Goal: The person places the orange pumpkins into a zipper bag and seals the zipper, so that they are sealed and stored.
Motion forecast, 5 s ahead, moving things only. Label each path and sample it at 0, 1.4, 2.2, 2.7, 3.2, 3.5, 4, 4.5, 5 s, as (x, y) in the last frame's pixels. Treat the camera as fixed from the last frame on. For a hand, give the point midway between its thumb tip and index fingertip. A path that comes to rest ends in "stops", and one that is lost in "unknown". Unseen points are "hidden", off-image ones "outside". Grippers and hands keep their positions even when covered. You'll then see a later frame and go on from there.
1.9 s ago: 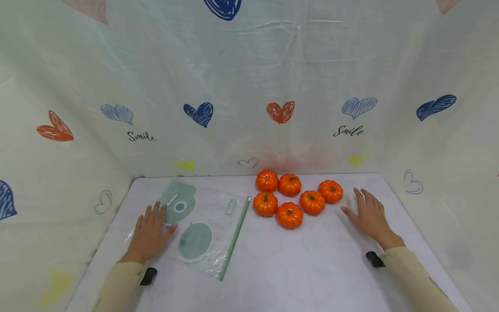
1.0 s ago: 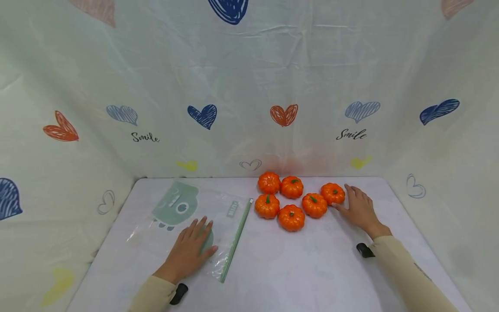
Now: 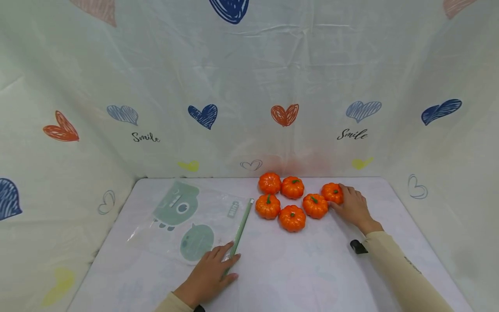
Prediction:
clear zipper bag with green print: (197, 229) (193, 224) stops
small orange pumpkin: (332, 194) (332, 194) (333, 194) (339, 191) (311, 202) (288, 212) (262, 225) (241, 231) (228, 232)
left hand: (237, 270) (213, 264) (212, 248) (211, 243) (213, 240) (213, 240) (214, 240) stops
right hand: (335, 196) (335, 196) (335, 196) (341, 193) (311, 204) (288, 215) (262, 229) (239, 236) (224, 235)

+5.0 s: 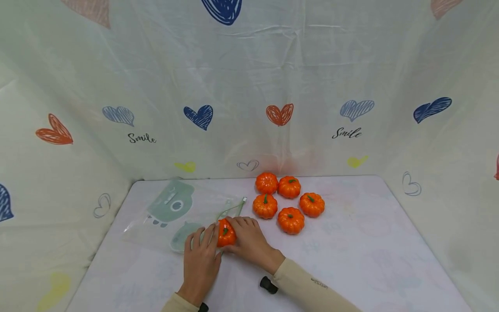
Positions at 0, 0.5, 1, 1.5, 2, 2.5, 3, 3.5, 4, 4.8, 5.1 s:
small orange pumpkin: (291, 221) (291, 221) (291, 221) (291, 221) (291, 218) (292, 220) (292, 221) (273, 232) (243, 236) (227, 231) (223, 232)
right hand: (221, 236) (218, 237) (216, 235) (249, 227) (290, 222) (294, 225) (293, 225) (274, 237) (243, 240) (221, 235) (221, 235)

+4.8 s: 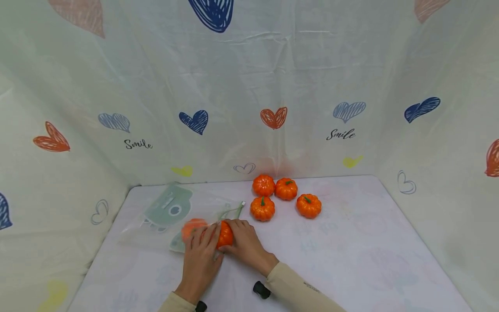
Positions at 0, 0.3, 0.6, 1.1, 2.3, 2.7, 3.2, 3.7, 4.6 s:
small orange pumpkin: (224, 234) (219, 235) (218, 235) (205, 239) stops
small orange pumpkin: (309, 205) (309, 205) (309, 205) (309, 205) (309, 206) (308, 207) (309, 208) (298, 216) (262, 233)
right hand: (218, 238) (218, 238) (223, 240) (222, 237) (313, 211) (313, 210) (312, 213) (301, 221) (264, 238)

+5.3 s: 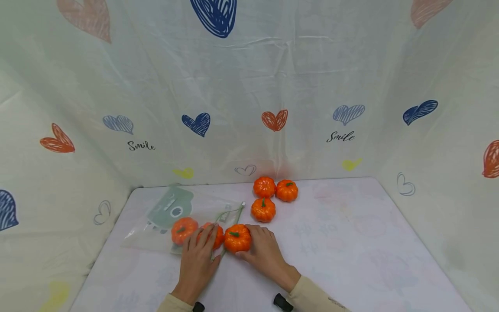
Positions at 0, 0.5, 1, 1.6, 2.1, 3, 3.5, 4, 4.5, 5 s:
small orange pumpkin: (238, 238) (231, 237) (225, 234) (216, 231) stops
small orange pumpkin: (264, 210) (264, 210) (264, 210) (264, 210) (264, 210) (263, 209) (260, 216) (237, 242) (236, 245) (232, 238)
right hand: (238, 243) (229, 240) (221, 240) (213, 239) (230, 234) (264, 214) (260, 221) (237, 246) (236, 249) (231, 241)

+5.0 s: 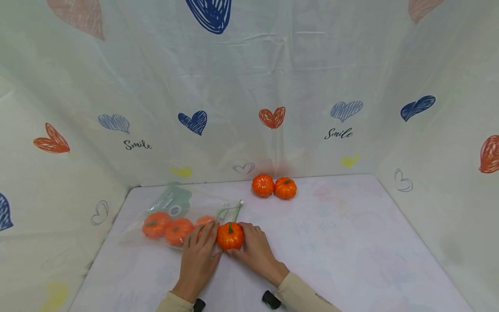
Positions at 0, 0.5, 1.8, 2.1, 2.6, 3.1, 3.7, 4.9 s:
small orange pumpkin: (231, 237) (227, 224) (222, 218) (214, 215) (206, 209) stops
right hand: (230, 240) (225, 228) (225, 229) (218, 233) (222, 229) (266, 207) (289, 194) (288, 201)

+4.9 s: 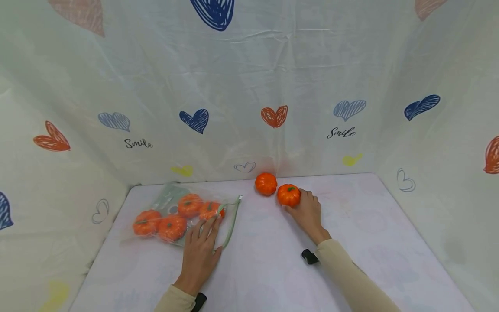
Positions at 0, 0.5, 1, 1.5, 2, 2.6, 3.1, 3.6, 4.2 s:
small orange pumpkin: (288, 196) (267, 216) (242, 227) (231, 225) (227, 221) (226, 220) (220, 216) stops
right hand: (290, 201) (268, 222) (242, 233) (230, 230) (224, 225) (228, 227) (222, 221) (234, 214) (269, 188)

